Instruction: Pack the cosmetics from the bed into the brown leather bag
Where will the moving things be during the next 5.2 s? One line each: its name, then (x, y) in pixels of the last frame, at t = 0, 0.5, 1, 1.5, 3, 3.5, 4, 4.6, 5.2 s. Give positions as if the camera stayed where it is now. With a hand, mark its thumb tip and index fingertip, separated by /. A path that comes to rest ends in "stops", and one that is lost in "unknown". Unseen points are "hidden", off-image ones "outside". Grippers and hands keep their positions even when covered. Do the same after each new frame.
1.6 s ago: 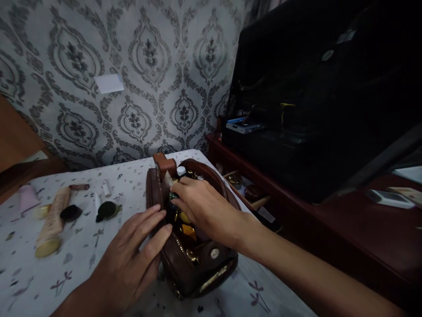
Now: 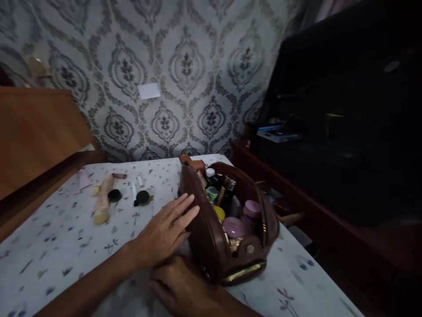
pink tube with silver cap: (84, 180) (84, 180) (84, 180) (84, 180) hidden hidden (77, 198) (56, 233) (54, 257)
large peach tube with yellow cap: (104, 199) (104, 199) (104, 197) (99, 190) (98, 197) stops
small pale yellow bottle: (95, 190) (95, 190) (95, 190) (123, 206) (128, 212) stops
left hand: (185, 227)/(198, 209) (102, 196)/(94, 188) (100, 195)/(109, 187) (112, 202)/(109, 188) unknown
right hand: (152, 287)/(156, 297) (116, 259)/(123, 278) (118, 262)/(126, 281) (120, 263)/(127, 280) (128, 265)/(129, 279) (117, 262)/(129, 280) (117, 262)/(127, 280) (115, 265)/(126, 282) (117, 267)/(125, 284)

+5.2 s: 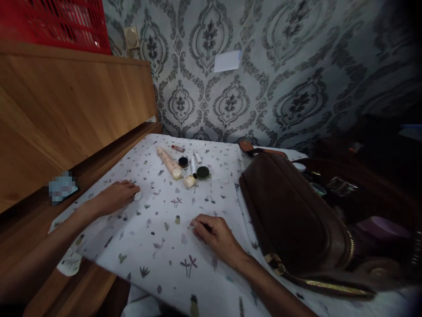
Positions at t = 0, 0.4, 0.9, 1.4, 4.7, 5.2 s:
pink tube with silver cap: (135, 195) (187, 218) (223, 212) (236, 234) hidden hidden
brown leather cosmetic bag: (316, 225) (316, 225) (316, 225) (316, 225) (324, 232) (333, 230)
left hand: (133, 197)/(137, 198) (189, 223)/(184, 219) (225, 190)/(212, 179) (248, 173)/(228, 181) (315, 228)/(328, 231) (319, 230)/(333, 229)
right hand: (193, 221)/(197, 237) (196, 217)/(193, 208) (215, 233)/(196, 219) (197, 234)/(198, 246) unknown

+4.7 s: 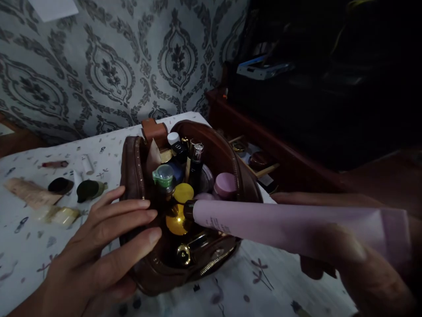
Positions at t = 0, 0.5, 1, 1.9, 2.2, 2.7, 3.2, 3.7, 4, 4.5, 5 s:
pink tube with silver cap: hidden hidden hidden (162, 133) (149, 141) (154, 145) (153, 149) (152, 151) (151, 150) (155, 155) (155, 155)
brown leather cosmetic bag: (185, 211) (189, 205) (191, 206) (190, 202) (191, 204) (192, 199) (192, 198) (192, 199) (191, 200) (189, 201) (191, 204)
left hand: (131, 257)/(158, 237) (134, 258)/(161, 232) (140, 152)/(165, 145) (146, 138)/(141, 148) (144, 133)/(140, 141) (144, 129)/(155, 134) (150, 132)/(151, 135) (153, 133)/(150, 138) (150, 129)/(154, 135) (153, 128)/(137, 135) (161, 137)/(138, 133)

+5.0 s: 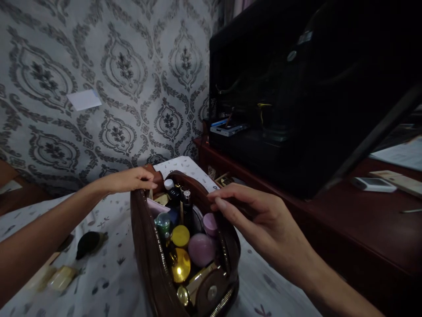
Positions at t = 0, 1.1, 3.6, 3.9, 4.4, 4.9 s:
pink tube with silver cap: (157, 207) (157, 206) (150, 202) stops
brown leather cosmetic bag: (185, 245) (186, 251) (180, 254) stops
left hand: (159, 187)/(142, 185) (163, 203)/(160, 214) (42, 272)/(55, 251) (47, 269)/(58, 247) (70, 275)/(66, 247) (59, 243)/(73, 235)
right hand: (217, 199)/(208, 201) (228, 217)/(216, 217) unknown

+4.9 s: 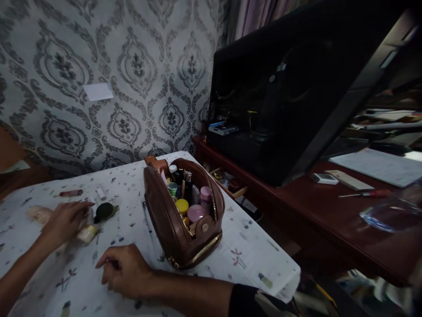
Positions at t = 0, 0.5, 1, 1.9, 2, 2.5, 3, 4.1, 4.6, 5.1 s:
round jar with dark green lid: (105, 211) (105, 211) (105, 211) (103, 209) (104, 209) (116, 207) (123, 207) (129, 220) (124, 230) (117, 244)
left hand: (82, 208)/(91, 205) (90, 207)/(95, 204) (88, 217)/(86, 200) (101, 217)/(103, 208) (104, 210)/(104, 202) (110, 215)/(122, 202) (124, 210)/(130, 207) (129, 227)/(133, 204) unknown
right hand: (107, 272)/(90, 272) (104, 271)/(89, 271) (106, 266)/(92, 269) (109, 257)/(98, 259) (109, 257)/(100, 258) (110, 259)/(99, 261) (110, 263)/(95, 264) (105, 270)/(90, 270) (108, 260)/(96, 253) (129, 218)/(112, 244)

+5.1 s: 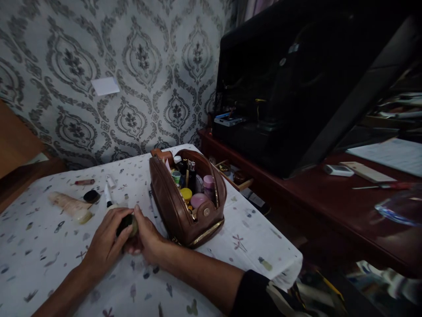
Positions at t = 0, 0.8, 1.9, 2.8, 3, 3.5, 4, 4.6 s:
round jar with dark green lid: (127, 225) (110, 224) (190, 146) (183, 178) (183, 181) (185, 186) (187, 189) (184, 197)
brown leather cosmetic bag: (188, 198) (188, 198) (196, 200) (194, 199) (194, 198) (193, 197) (193, 196) (190, 195)
left hand: (129, 225)/(135, 212) (108, 182)/(121, 190) (189, 189)/(190, 188) (185, 188)/(181, 191) (185, 188)/(180, 191) (185, 187)/(181, 191) (185, 188)/(181, 192) (183, 192)/(175, 193)
right hand: (137, 204)/(123, 226) (86, 248)/(99, 209) (184, 152)/(187, 140) (188, 182)/(185, 177) (190, 185)/(184, 179) (191, 188)/(186, 185) (192, 189)/(186, 187) (191, 198)/(189, 198)

